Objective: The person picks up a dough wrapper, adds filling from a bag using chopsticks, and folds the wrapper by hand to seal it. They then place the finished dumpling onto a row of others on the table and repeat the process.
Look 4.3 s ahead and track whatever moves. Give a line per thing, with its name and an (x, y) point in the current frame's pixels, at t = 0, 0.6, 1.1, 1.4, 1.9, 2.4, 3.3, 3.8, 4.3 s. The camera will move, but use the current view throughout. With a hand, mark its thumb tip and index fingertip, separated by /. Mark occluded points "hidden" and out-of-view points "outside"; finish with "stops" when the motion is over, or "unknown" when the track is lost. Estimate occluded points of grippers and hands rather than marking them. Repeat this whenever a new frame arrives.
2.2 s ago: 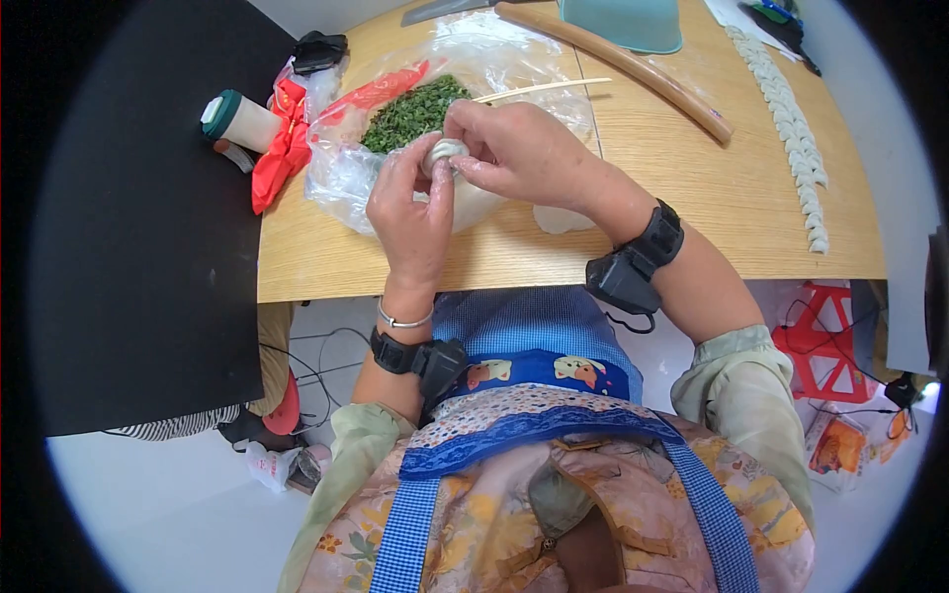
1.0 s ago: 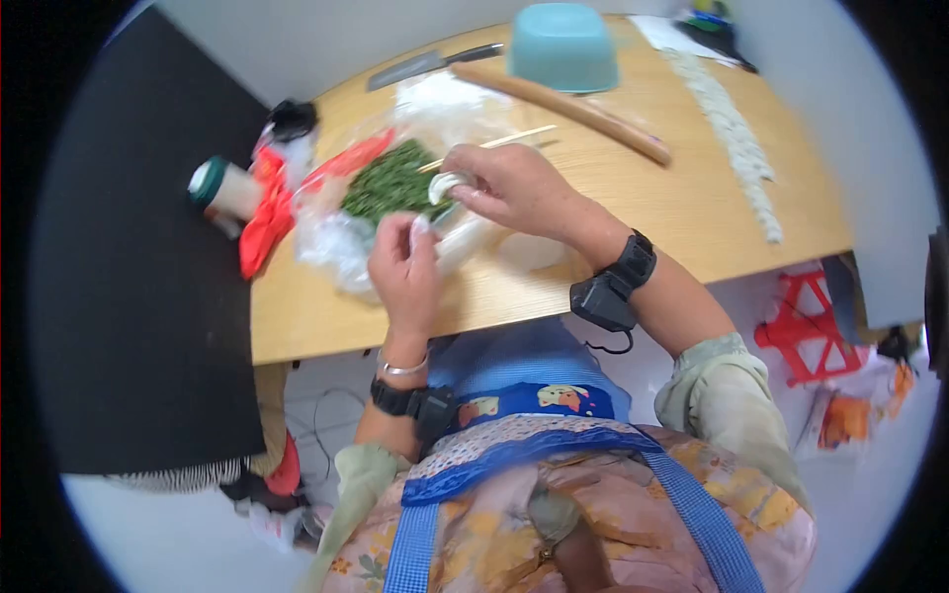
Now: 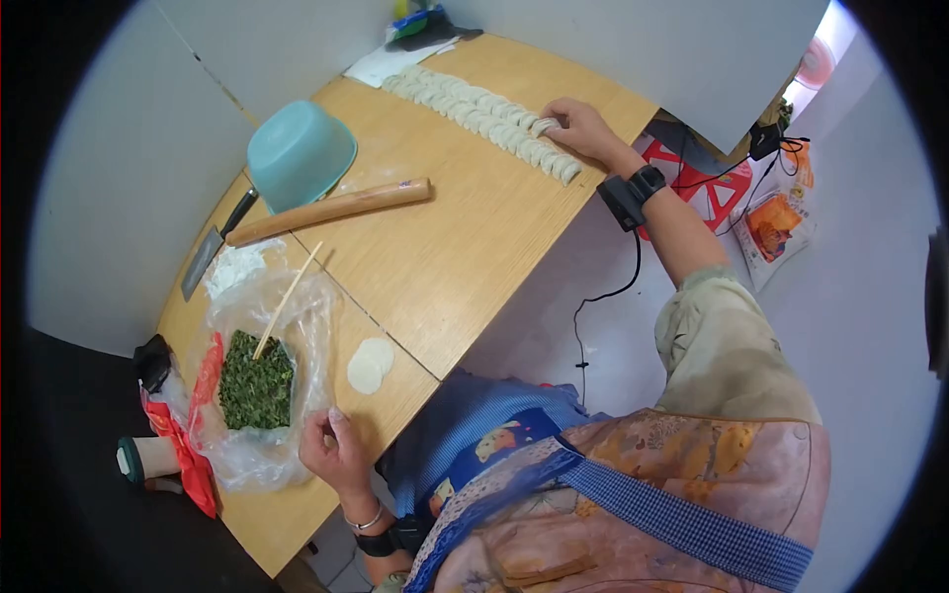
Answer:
right hand: (542, 127)/(541, 118) (543, 126)/(540, 117) (543, 123)/(545, 116) (548, 123)/(548, 115) (559, 105)/(556, 101) (386, 320)/(385, 313) (369, 350)/(358, 346) (369, 351)/(359, 346) unknown

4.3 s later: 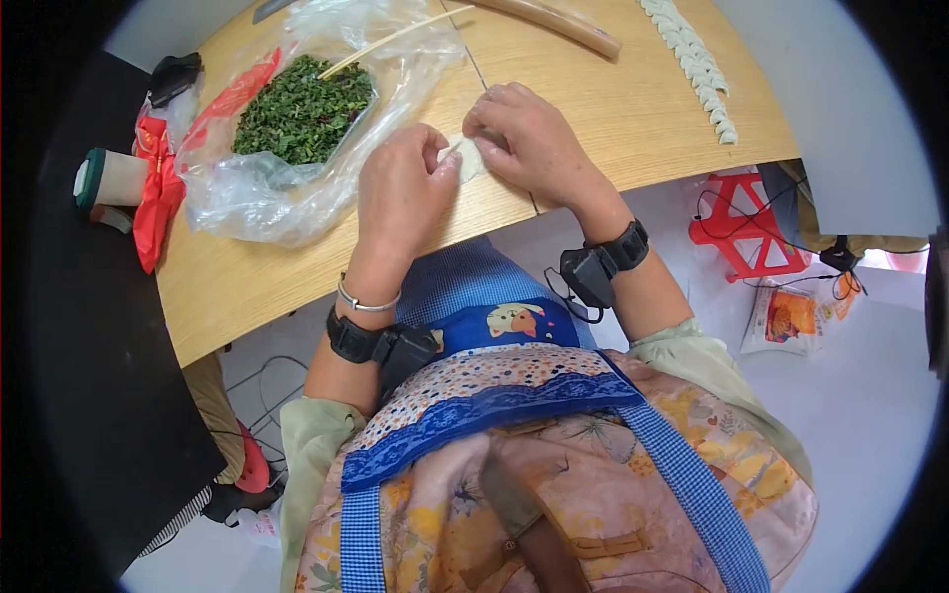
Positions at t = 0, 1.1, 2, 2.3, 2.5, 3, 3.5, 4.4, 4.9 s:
round dough wrapper: (463, 159) (469, 162) (464, 164) (451, 172) (440, 168) (428, 176) (379, 167) (300, 151) (269, 139)
pair of wooden chopsticks: (394, 34) (394, 34) (394, 34) (394, 34) (394, 34) (394, 34) (394, 34) (375, 45) (414, 15)
left hand: (445, 160)/(435, 149) (458, 157)/(452, 144) (452, 173)/(449, 159) (428, 160)/(429, 153) (417, 160)/(421, 148) (397, 160)/(407, 154) (343, 162)/(367, 143) (274, 156)/(299, 130) (227, 144)/(248, 125)

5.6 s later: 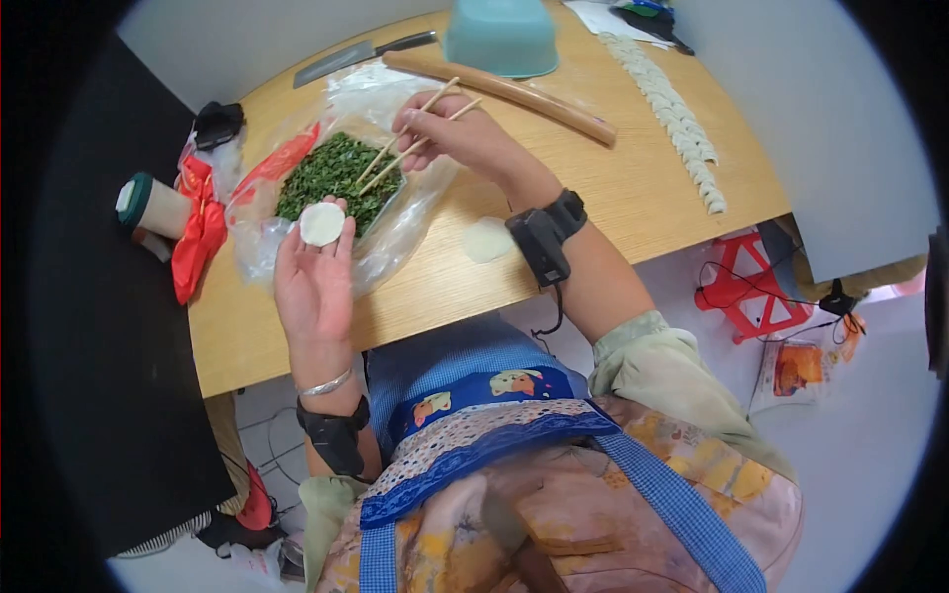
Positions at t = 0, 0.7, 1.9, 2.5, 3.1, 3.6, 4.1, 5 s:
round dough wrapper: (322, 224) (321, 228) hidden (338, 208) stops
pair of wooden chopsticks: (418, 138) (410, 137) (416, 127) (401, 141) (416, 116) (422, 122) (393, 147) (415, 135)
right hand: (404, 107)/(394, 125) (407, 104)/(396, 119) (411, 104)/(401, 113) (409, 107)/(395, 118) (429, 86)/(414, 95) (421, 97)/(411, 106) (406, 111)/(391, 122) (414, 112)/(413, 144)

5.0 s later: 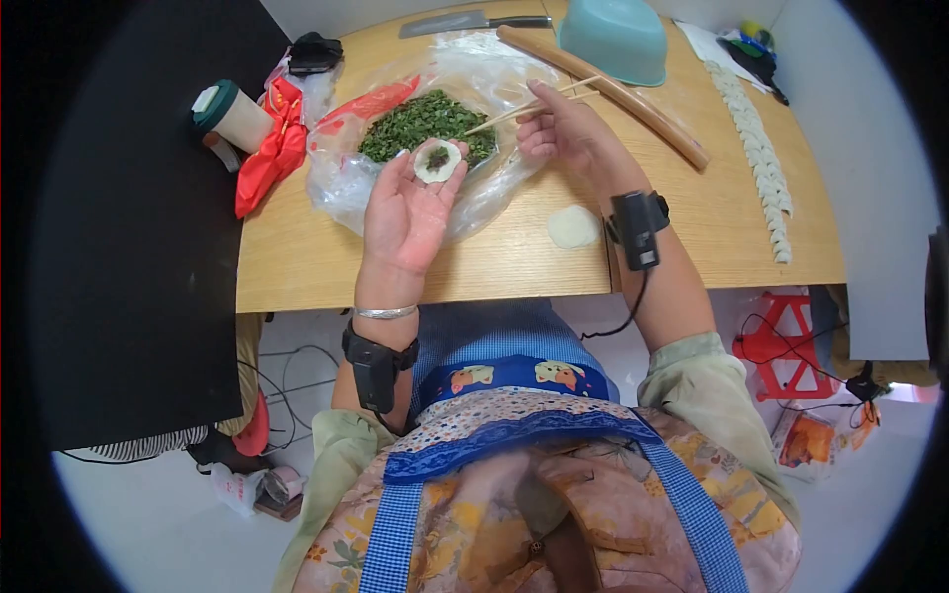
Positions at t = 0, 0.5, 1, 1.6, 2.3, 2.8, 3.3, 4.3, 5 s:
pair of wooden chopsticks: (532, 107) (539, 138) stops
left hand: (404, 151)/(433, 142) (394, 152)/(428, 142) (416, 157)/(440, 142) (435, 158)/(451, 147) (453, 170)/(456, 149) (431, 172)/(436, 149) (426, 171)/(430, 151) (431, 172)/(433, 153) (434, 172)/(433, 154)
right hand: (529, 87)/(521, 117) (477, 144)/(475, 136) (462, 167)/(460, 158) (460, 168)/(459, 160) (458, 164)/(460, 157) (461, 174)/(458, 154) (457, 177)/(460, 169) (458, 170)/(457, 160) (455, 171)/(450, 159)

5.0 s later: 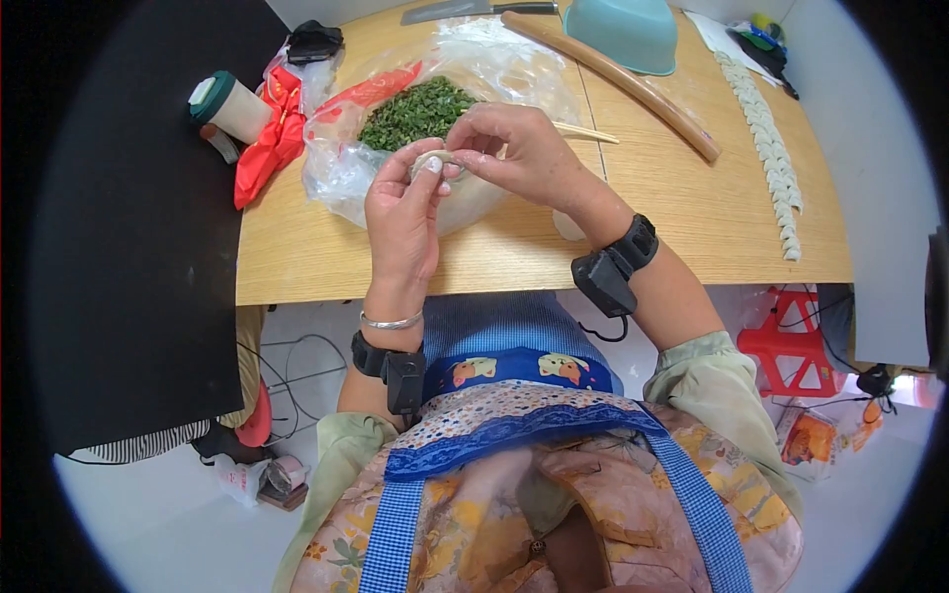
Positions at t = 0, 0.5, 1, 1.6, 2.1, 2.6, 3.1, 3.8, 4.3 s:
round dough wrapper: (436, 163) (439, 163) (438, 164) (446, 159) (444, 164) (444, 164) (448, 159) (452, 162) (461, 159)
left hand: (435, 160)/(435, 142) (439, 160)/(436, 142) (437, 158)/(436, 148) (441, 161)/(438, 148) (450, 164)/(447, 151) (447, 163)/(443, 152) (455, 166)/(445, 150) (458, 166)/(446, 149) (443, 163)/(439, 157)

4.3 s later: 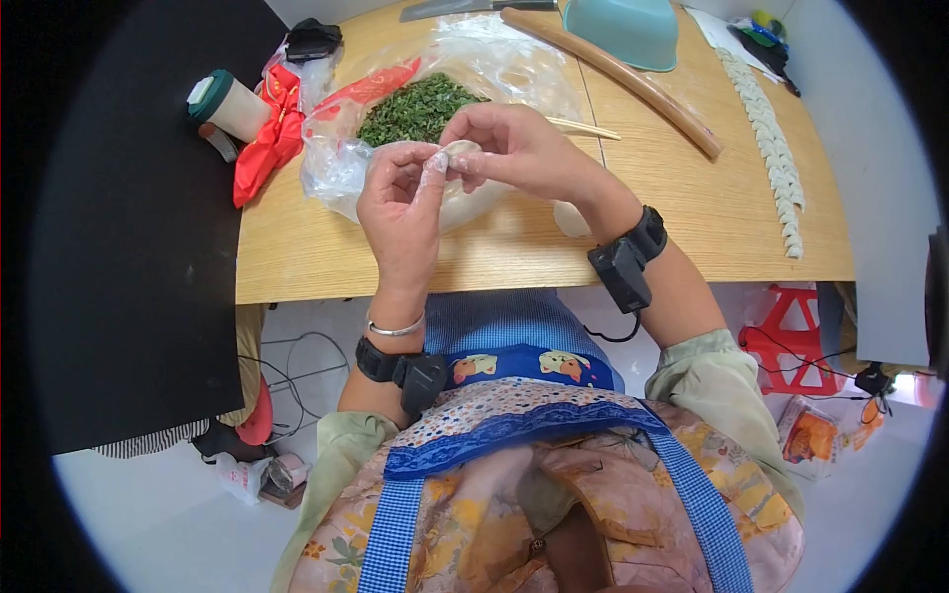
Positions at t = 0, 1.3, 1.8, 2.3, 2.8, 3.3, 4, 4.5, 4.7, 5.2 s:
round dough wrapper: (460, 156) (466, 156) (464, 164) (467, 178) (460, 185) (461, 185) (456, 200) stops
left hand: (442, 160)/(437, 153) (438, 173)/(443, 196) (442, 171)/(443, 195) (442, 171)/(441, 199) (435, 178)/(435, 207) (444, 177)/(434, 203) (427, 168)/(439, 203) (442, 174)/(437, 202) (437, 175)/(439, 208) (433, 174)/(438, 197)
right hand: (452, 165)/(442, 148) (460, 162)/(451, 155) (456, 176)/(451, 165) (461, 195)/(449, 174) (460, 191)/(457, 187) (458, 195)/(454, 183) (461, 209)/(457, 209) stops

